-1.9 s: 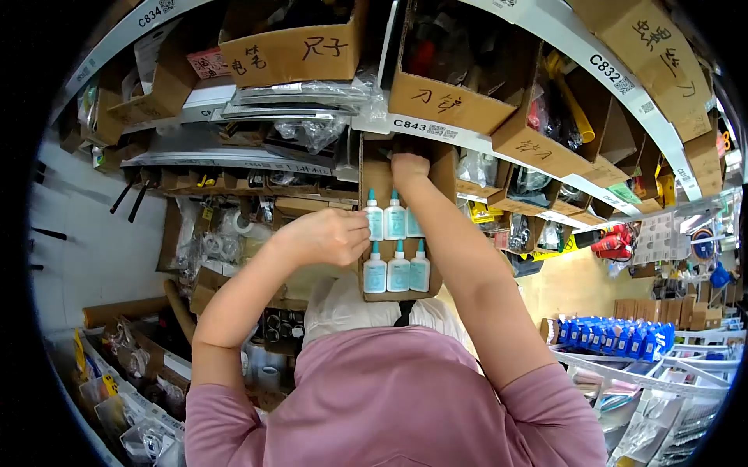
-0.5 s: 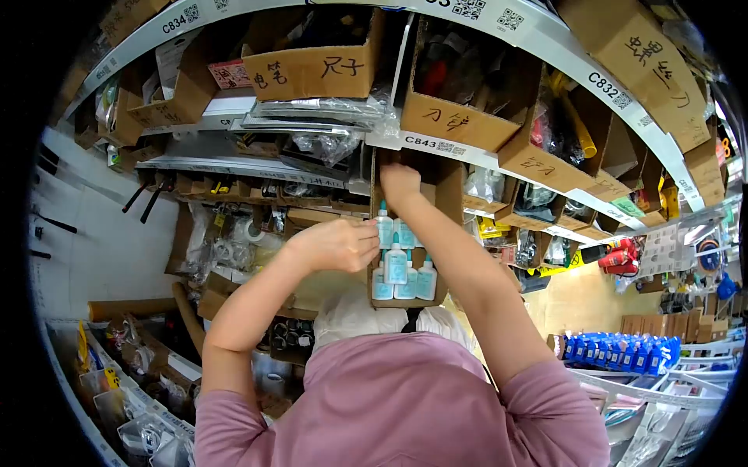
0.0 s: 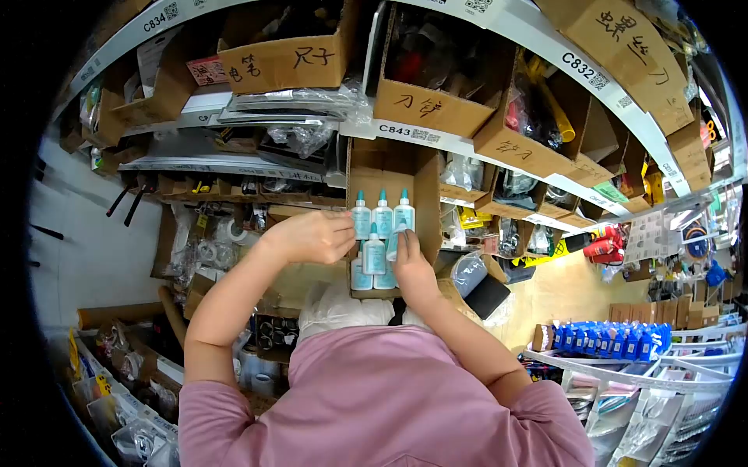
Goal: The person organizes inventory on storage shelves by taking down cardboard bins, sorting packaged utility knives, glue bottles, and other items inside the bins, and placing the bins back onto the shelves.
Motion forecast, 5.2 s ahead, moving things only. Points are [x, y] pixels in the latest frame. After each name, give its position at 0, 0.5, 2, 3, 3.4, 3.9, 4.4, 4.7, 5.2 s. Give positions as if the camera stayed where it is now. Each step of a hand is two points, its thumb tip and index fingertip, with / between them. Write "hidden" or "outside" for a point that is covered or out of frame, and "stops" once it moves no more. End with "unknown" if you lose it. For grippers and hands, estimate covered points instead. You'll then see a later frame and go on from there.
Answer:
cardboard bin of glue bottles: [392, 219] [392, 221] [380, 184] [386, 169] stops
white glue bottle with teal cap: [393, 244] [398, 244] [400, 158] [400, 158] hidden hidden hidden hidden hidden
cardboard bin marked 电笔 尺子: [288, 49] [288, 49] [288, 49] [288, 49] [288, 49] [288, 49] [283, 61] [278, 63] [271, 60]
left hand: [340, 241]/[347, 235] [336, 242]/[348, 235] [354, 218]/[343, 217] [353, 187]/[344, 169] [352, 187]/[348, 165] [302, 67]/[274, 35] [322, 83]/[282, 66] [317, 89]/[275, 69] [298, 86]/[255, 73]
right hand: [398, 264]/[401, 237] [397, 267]/[392, 245] [408, 223]/[417, 225] [405, 199]/[414, 186] [406, 197]/[413, 182] [407, 221]/[412, 198] [406, 242]/[401, 220] [395, 241]/[390, 221] [400, 236]/[393, 220]

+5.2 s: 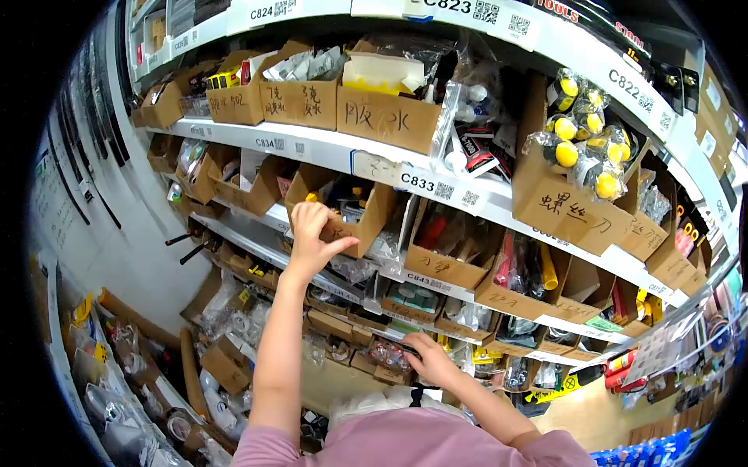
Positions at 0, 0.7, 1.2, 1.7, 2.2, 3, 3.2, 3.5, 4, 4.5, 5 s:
stack of plastic-wrapped metal rulers: [360, 264] [360, 264] [360, 264] [360, 264] [360, 264] [360, 264] [360, 264] [360, 264] [360, 264] [345, 242] [341, 243]
left hand: [356, 240]/[331, 224] [285, 221]/[277, 209] [292, 197]/[293, 184] [302, 211]/[301, 182] [299, 208]/[303, 188] [289, 209]/[297, 194] [291, 214]/[296, 197] [303, 192]/[308, 184] [275, 201]/[284, 199] [311, 231]/[308, 217] [272, 207]/[289, 205]
right hand: [407, 354]/[405, 342] [398, 304]/[403, 270] [353, 229]/[381, 194] [384, 223]/[402, 203] [373, 225]/[384, 199] [365, 228]/[378, 198] [365, 230]/[378, 200] [372, 213]/[390, 198] [392, 280]/[395, 267] [369, 276]/[387, 259] [385, 292]/[400, 272]

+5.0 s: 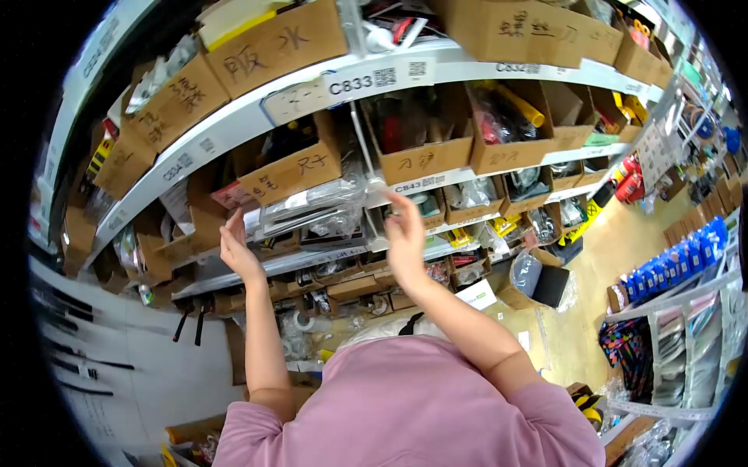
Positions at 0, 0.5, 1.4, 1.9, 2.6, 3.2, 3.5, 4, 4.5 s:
stack of plastic-wrapped metal rulers: [310, 207] [304, 209] [292, 211] [288, 211] [295, 198] [307, 225] [282, 210] [284, 208] [302, 204]
left hand: [223, 227]/[237, 212] [262, 243]/[254, 233] [249, 203]/[218, 188] [258, 185]/[245, 167] [249, 166]/[246, 162] stops
right hand: [386, 222]/[387, 192] [362, 208]/[363, 185] [341, 205]/[328, 184] [334, 209]/[323, 192] [352, 199]/[344, 187] [362, 233]/[349, 225] [335, 214]/[319, 204] [331, 247]/[332, 226] [309, 204]/[325, 199]

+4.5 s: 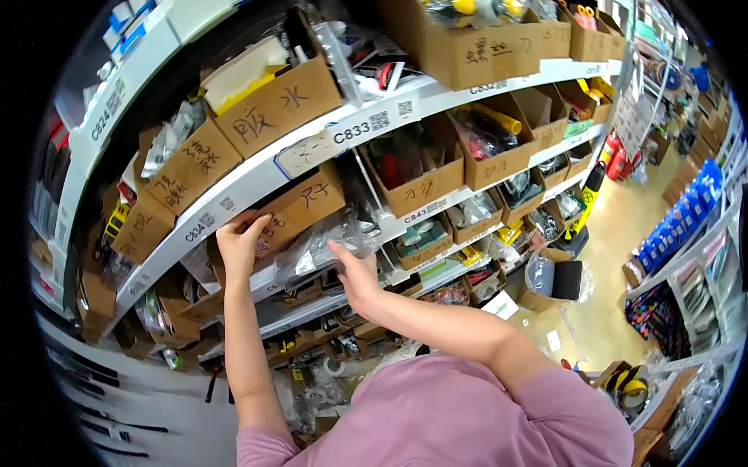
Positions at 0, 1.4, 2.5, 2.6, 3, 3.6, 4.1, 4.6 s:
cardboard bin marked 电笔 尺子: [292, 208] [303, 219] [298, 234] [299, 233] [300, 231] [307, 233] [323, 219] [322, 217]
stack of plastic-wrapped metal rulers: [324, 248] [319, 263] [340, 282] [344, 281] [360, 288] [323, 276] stops
left hand: [264, 217]/[260, 213] [277, 242]/[270, 240] [290, 271]/[281, 265] [290, 271]/[280, 266] [293, 279]/[272, 262] [301, 282]/[282, 263] [276, 278]/[264, 265] [314, 299]/[279, 273]
right hand: [330, 246]/[341, 241] [334, 249]/[349, 244] [355, 276]/[361, 264] [360, 278]/[366, 266] [387, 293]/[390, 282] [356, 252]/[357, 215] [364, 238]/[365, 207] [378, 265]/[373, 217]

